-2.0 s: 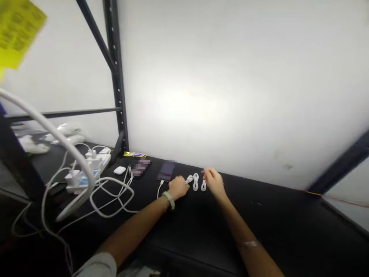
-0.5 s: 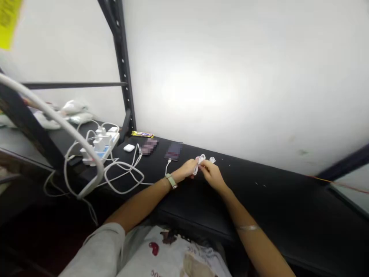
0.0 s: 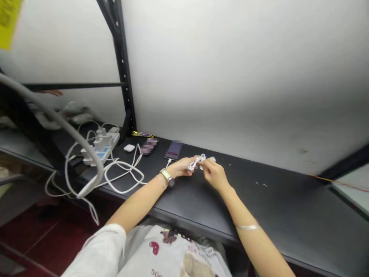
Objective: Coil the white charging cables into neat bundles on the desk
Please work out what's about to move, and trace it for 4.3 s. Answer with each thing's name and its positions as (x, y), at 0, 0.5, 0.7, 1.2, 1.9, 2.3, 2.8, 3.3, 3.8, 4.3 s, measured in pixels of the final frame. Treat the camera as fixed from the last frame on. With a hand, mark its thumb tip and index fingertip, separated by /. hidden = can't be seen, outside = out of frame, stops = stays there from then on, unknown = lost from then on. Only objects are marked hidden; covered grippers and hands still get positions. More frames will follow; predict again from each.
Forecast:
white charging cable: (195, 163) (195, 163) (195, 164) (194, 166) (196, 164) (199, 159) (203, 160) (199, 160) (203, 161) (203, 162)
left hand: (199, 158)/(201, 160) (199, 161)/(199, 161) (200, 164)/(198, 163) (171, 145)/(165, 143) (191, 152)/(189, 152) (201, 161)/(201, 160) (204, 162)/(206, 163) (204, 161)/(205, 161) (202, 162)/(205, 164) (201, 160)/(205, 156)

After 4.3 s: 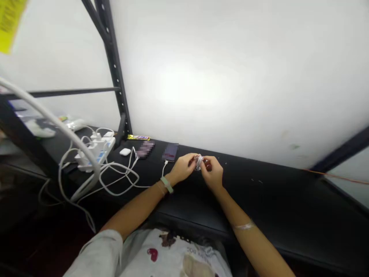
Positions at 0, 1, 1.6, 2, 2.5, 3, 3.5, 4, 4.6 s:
white charging cable: (199, 162) (201, 179) (193, 183) (193, 175) (195, 172) (189, 159) (185, 156) (195, 167) (195, 166)
left hand: (197, 161)/(201, 156) (173, 166)/(173, 166) (196, 178)/(195, 181) (200, 163)/(203, 174) (204, 176)/(203, 178) (192, 163)/(194, 166) (184, 151)/(191, 161) (195, 164)/(195, 173) (195, 159)/(194, 174)
right hand: (200, 161)/(202, 160) (231, 167)/(234, 174) (193, 173)/(196, 177) (197, 164)/(201, 168) (197, 164)/(199, 169) unknown

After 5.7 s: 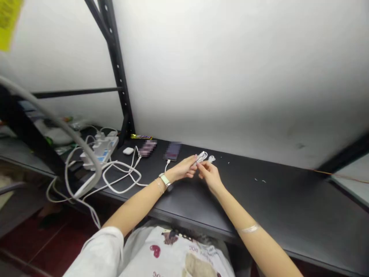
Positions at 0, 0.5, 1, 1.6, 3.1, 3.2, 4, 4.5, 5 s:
white charging cable: (198, 160) (200, 163) (198, 163) (200, 161) (208, 170) (206, 167) (196, 163) (198, 164) (202, 165)
left hand: (199, 158)/(202, 163) (203, 161)/(201, 163) (202, 162)/(201, 164) (204, 164)/(201, 161) (204, 169)/(206, 169) (204, 168)/(205, 166) (197, 160)/(200, 161) (199, 162)/(200, 162) (202, 168)/(202, 165)
right hand: (198, 162)/(197, 167) (203, 163)/(200, 165) (201, 165)/(200, 166) (204, 164)/(202, 166) (204, 163)/(206, 172) (205, 163)/(206, 171) (203, 166)/(198, 165) stops

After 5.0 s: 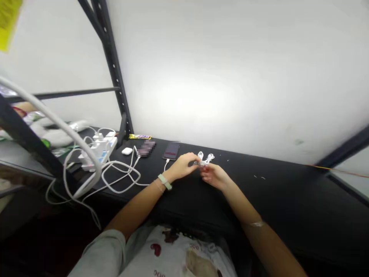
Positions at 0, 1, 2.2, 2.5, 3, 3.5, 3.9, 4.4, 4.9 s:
white charging cable: (202, 163) (195, 164) (191, 163) (191, 160) stops
white charging cable: (209, 158) (209, 158) (209, 158) (209, 158) (209, 161) (198, 160) (198, 160) (198, 160) (194, 161)
left hand: (201, 167)/(202, 164) (199, 162)/(199, 162) (189, 163)/(188, 160) (188, 164)/(187, 162) (191, 166)/(189, 163) (179, 151)/(176, 148) (163, 149)/(154, 147) (175, 147)/(170, 146) (196, 162)/(197, 162)
right hand: (202, 162)/(199, 166) (199, 164)/(199, 168) (185, 174)/(187, 168) (188, 170)/(189, 164) (203, 167)/(207, 167) (197, 165)/(199, 166) (197, 165)/(200, 166) (197, 165)/(200, 166) (193, 170)/(196, 171)

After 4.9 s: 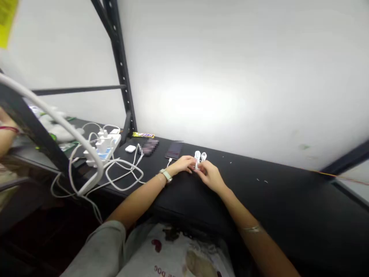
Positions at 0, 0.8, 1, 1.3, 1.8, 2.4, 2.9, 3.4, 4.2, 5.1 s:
white charging cable: (198, 161) (200, 164) (201, 164) (203, 165) (202, 163) (199, 164) (199, 164) (200, 162) (203, 163) (207, 156)
left hand: (198, 162)/(199, 162) (201, 166)/(203, 163) (202, 168)/(203, 164) (203, 170)/(205, 165) (203, 168)/(203, 164) (199, 163)/(202, 165) (199, 163)/(202, 164) unknown
right hand: (196, 171)/(198, 171) (201, 161)/(198, 165) (201, 163)/(198, 166) (200, 164)/(198, 169) (201, 162)/(200, 169) (200, 167)/(201, 170) (200, 163)/(200, 169) (201, 164)/(201, 168) (206, 164)/(204, 168) (217, 164)/(217, 167)

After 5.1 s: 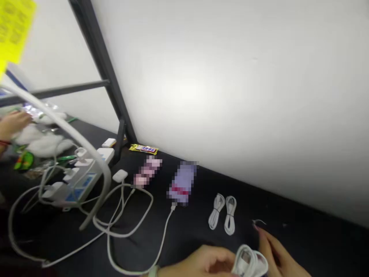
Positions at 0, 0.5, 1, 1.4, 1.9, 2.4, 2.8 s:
white charging cable: (249, 264) (234, 252) (223, 242) (227, 254) (225, 257) stops

